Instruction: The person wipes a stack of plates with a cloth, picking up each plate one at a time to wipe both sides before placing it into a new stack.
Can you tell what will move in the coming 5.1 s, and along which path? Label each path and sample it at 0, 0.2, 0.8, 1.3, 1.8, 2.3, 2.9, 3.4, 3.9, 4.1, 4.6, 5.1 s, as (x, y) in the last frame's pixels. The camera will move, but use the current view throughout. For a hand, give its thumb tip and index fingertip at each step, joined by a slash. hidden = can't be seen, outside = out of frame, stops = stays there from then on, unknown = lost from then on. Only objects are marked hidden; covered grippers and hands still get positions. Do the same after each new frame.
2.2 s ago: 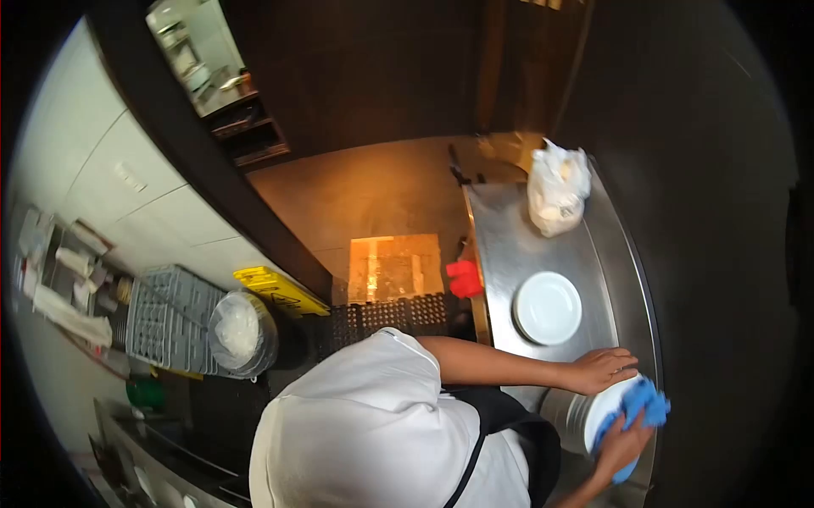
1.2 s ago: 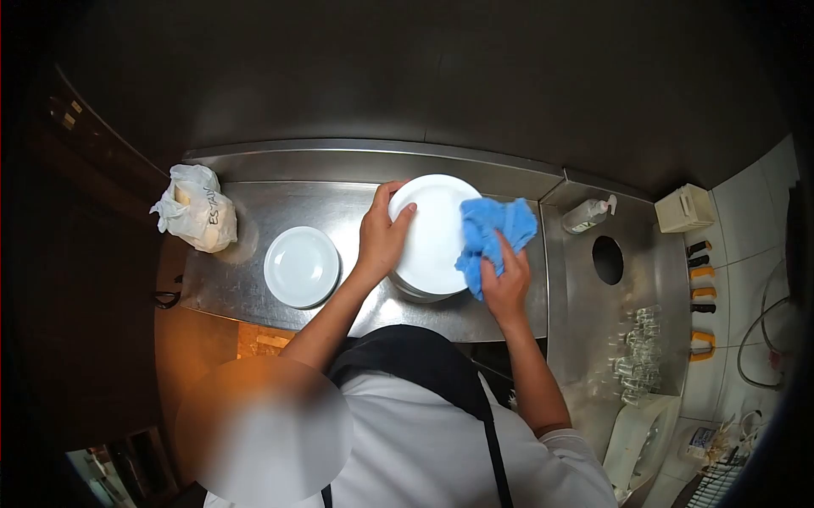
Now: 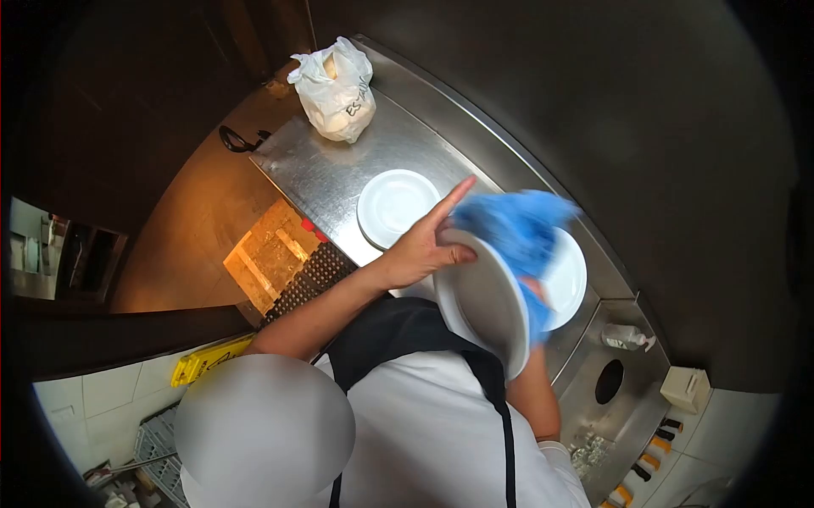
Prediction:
blue cloth: (523, 232) (544, 244) (601, 277) (575, 257) (570, 297) (545, 316) (597, 291) (489, 251) (538, 318) (518, 262) (492, 327) (593, 297)
white plate: (483, 305) (459, 283) (395, 208) (399, 210) (398, 207) (398, 207) (398, 207) (398, 207) (398, 207) (398, 207) (398, 207) hidden
white plate: (555, 277) (555, 277) (555, 277) (555, 277) (555, 277) (555, 277) (535, 317) (514, 325) (466, 279) (466, 290) (446, 258) (390, 211)
left hand: (474, 259)/(473, 191) (439, 229)/(450, 200) (374, 181)/(372, 182) (378, 190)/(364, 180) (534, 238)/(533, 221) (549, 225)/(549, 226) (548, 280)/(557, 239) (507, 294)/(512, 262) (447, 246)/(452, 234) (455, 253)/(461, 217) (421, 214)/(424, 208) (366, 187)/(363, 186)
right hand: (520, 284)/(511, 261) (467, 296)/(461, 281) (597, 282)/(601, 274) (550, 264)/(570, 243) (552, 313)/(565, 287) (516, 335)/(527, 309) (602, 302)/(591, 282) (514, 306)/(500, 286) (533, 338)/(533, 300) (515, 293)/(508, 263) (477, 293)/(466, 296) (606, 294)/(594, 289)

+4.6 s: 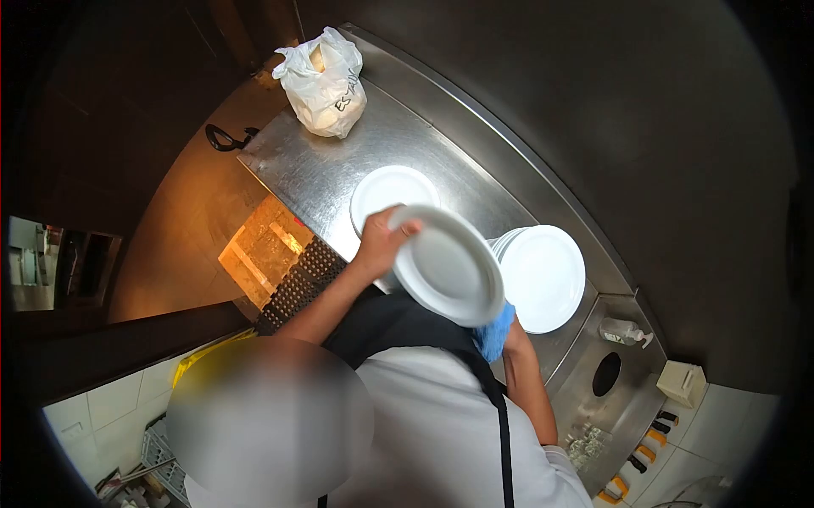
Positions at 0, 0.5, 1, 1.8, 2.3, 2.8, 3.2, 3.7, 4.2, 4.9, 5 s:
blue cloth: (493, 334) (596, 305) (573, 277) (557, 293) (575, 327) (577, 301) (562, 323) (542, 349) (567, 276) (567, 301) (569, 280)
white plate: (445, 264) (385, 210) (400, 209) (399, 209) (399, 209) (399, 209) (399, 209) hidden hidden hidden hidden
white plate: (542, 278) (542, 278) (542, 278) (542, 278) (555, 287) (528, 346) (503, 365) (406, 206) (395, 199) (397, 207) (397, 207)
left hand: (418, 221)/(421, 212) (360, 187)/(357, 185) (392, 190)/(380, 175) (539, 215)/(546, 228) (555, 254)/(563, 228) (537, 318)/(542, 254) (493, 347)/(505, 302) (380, 179)/(381, 178) (372, 170)/(368, 163) (522, 234)/(524, 224) (531, 233)/(531, 227)
right hand: (478, 300)/(466, 302) (610, 304)/(598, 296) (535, 276)/(554, 251) (522, 291)/(533, 277) (558, 335)/(580, 324) (580, 308)/(560, 295) (502, 335)/(484, 326) (568, 341)/(558, 323) (543, 272)/(576, 260) (553, 307)/(565, 289) (554, 283)/(569, 265)

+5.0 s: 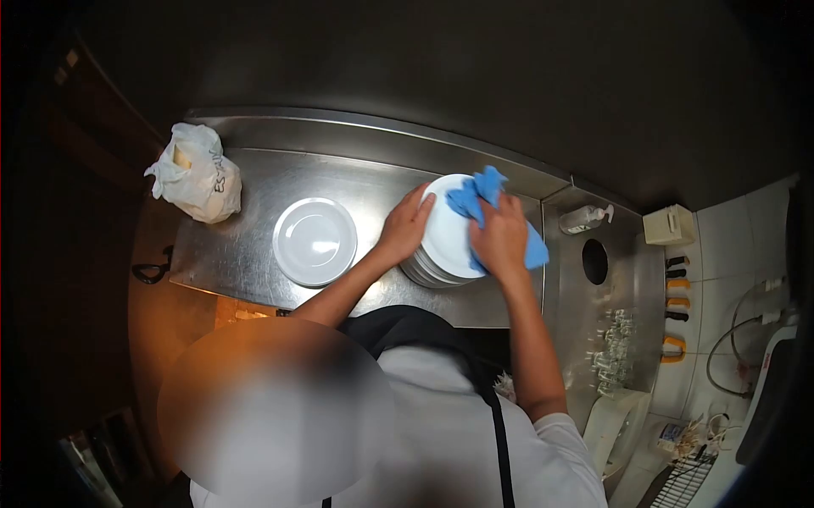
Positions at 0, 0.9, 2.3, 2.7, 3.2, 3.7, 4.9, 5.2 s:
blue cloth: (490, 213) (538, 227) (499, 232) (509, 235) (519, 238) (494, 213) (492, 261) (523, 232)
white plate: (463, 226) (474, 232) (435, 261) (402, 280) (310, 241) stops
white plate: hidden hidden (425, 222) (425, 222) (425, 222) (425, 222) (425, 222) (484, 221)
left hand: (429, 196)/(429, 189) (456, 204)/(451, 186) (398, 230)/(402, 212) (357, 253)/(358, 222) (278, 227)/(279, 228) (284, 231)/(272, 230) (445, 198)/(436, 184) (448, 195)/(438, 179)
right hand: (477, 225)/(481, 201) (537, 239)/(538, 219) (503, 244)/(473, 231) (416, 262)/(405, 269) (539, 225)/(527, 214) (476, 227)/(489, 195) (489, 278)/(485, 255) (517, 245)/(525, 225)

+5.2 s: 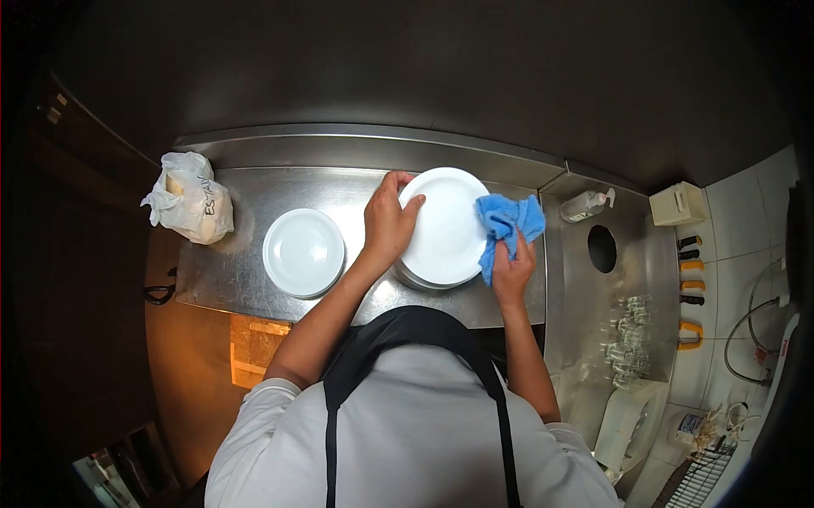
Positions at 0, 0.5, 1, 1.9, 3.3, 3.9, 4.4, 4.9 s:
blue cloth: (507, 227) (462, 204) (445, 230) (411, 281) (466, 213) (488, 246) (450, 272) (515, 213)
white plate: (444, 225) (446, 281) (407, 306) (332, 258) (303, 251) stops
white plate: hidden (425, 227) (425, 227) (425, 227) (425, 227) (425, 227) (449, 227) (437, 238)
left hand: (420, 197)/(409, 181) (436, 247)/(414, 187) (395, 278)/(389, 253) (293, 238)/(299, 231) (375, 223)/(373, 204) (401, 199)/(411, 187) (412, 200)/(413, 186) (420, 211)/(418, 188)
right hand: (503, 242)/(508, 220) (473, 220)/(453, 213) (424, 281)/(412, 277) (404, 267)/(394, 268) (467, 241)/(470, 213) (474, 264)/(479, 243) (450, 299)/(444, 270) (526, 227)/(522, 209)

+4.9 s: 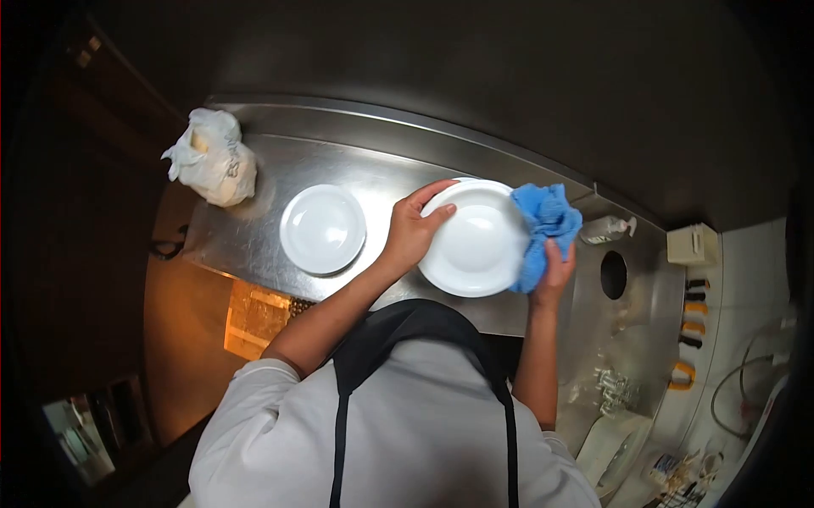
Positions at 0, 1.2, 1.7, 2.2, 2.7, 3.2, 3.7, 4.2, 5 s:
blue cloth: (544, 226) (490, 230) (490, 234) (491, 238) (472, 203) (470, 252) (463, 255) (543, 236) hidden
white plate: (473, 237) (408, 257) (396, 260) (309, 228) (324, 228) stops
white plate: hidden (426, 213) (426, 213) (426, 213) (426, 213) (426, 213) (426, 213) (480, 229) (427, 290)
left hand: (454, 208)/(454, 185) (375, 224)/(379, 219) (353, 227)/(357, 212) (277, 213)/(277, 212) (291, 218)/(279, 212) (429, 203)/(427, 183) (431, 188)/(441, 183) (454, 200)/(455, 179) (409, 262)/(405, 230)
right hand: (553, 242)/(551, 223) (501, 257)/(477, 247) (426, 250)/(411, 253) (531, 226)/(511, 214) (450, 225)/(469, 191) (468, 280)/(472, 253) (445, 280)/(448, 253) (533, 249)/(540, 236) (466, 269)/(449, 268)

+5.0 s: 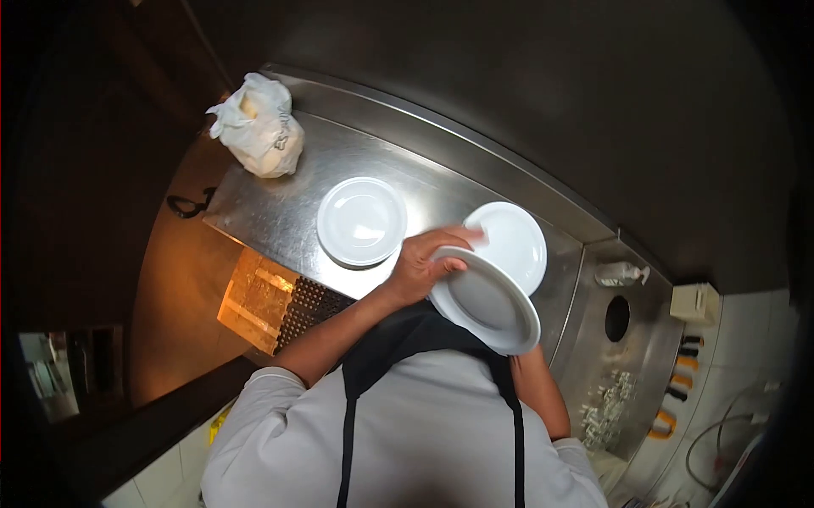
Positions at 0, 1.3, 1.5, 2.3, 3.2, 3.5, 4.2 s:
blue cloth: hidden (523, 267) (560, 260) (501, 281) (532, 240) (525, 291) (531, 228)
white plate: (483, 300) (354, 212) (352, 215) (362, 220) stops
white plate: (506, 245) (506, 245) (506, 245) (506, 245) (506, 245) (504, 255) (513, 299)
left hand: (468, 271)/(466, 240) (319, 194)/(321, 195) (318, 197)/(316, 199) (432, 215)/(434, 194) (483, 200)/(492, 205) (501, 220)/(497, 204) (516, 259)/(499, 204)
right hand: (501, 287)/(483, 284) (545, 263)/(531, 255) (568, 257)/(562, 250) (493, 304)/(499, 281) (503, 257)/(513, 233) (502, 316)/(512, 291) (548, 257)/(532, 244)

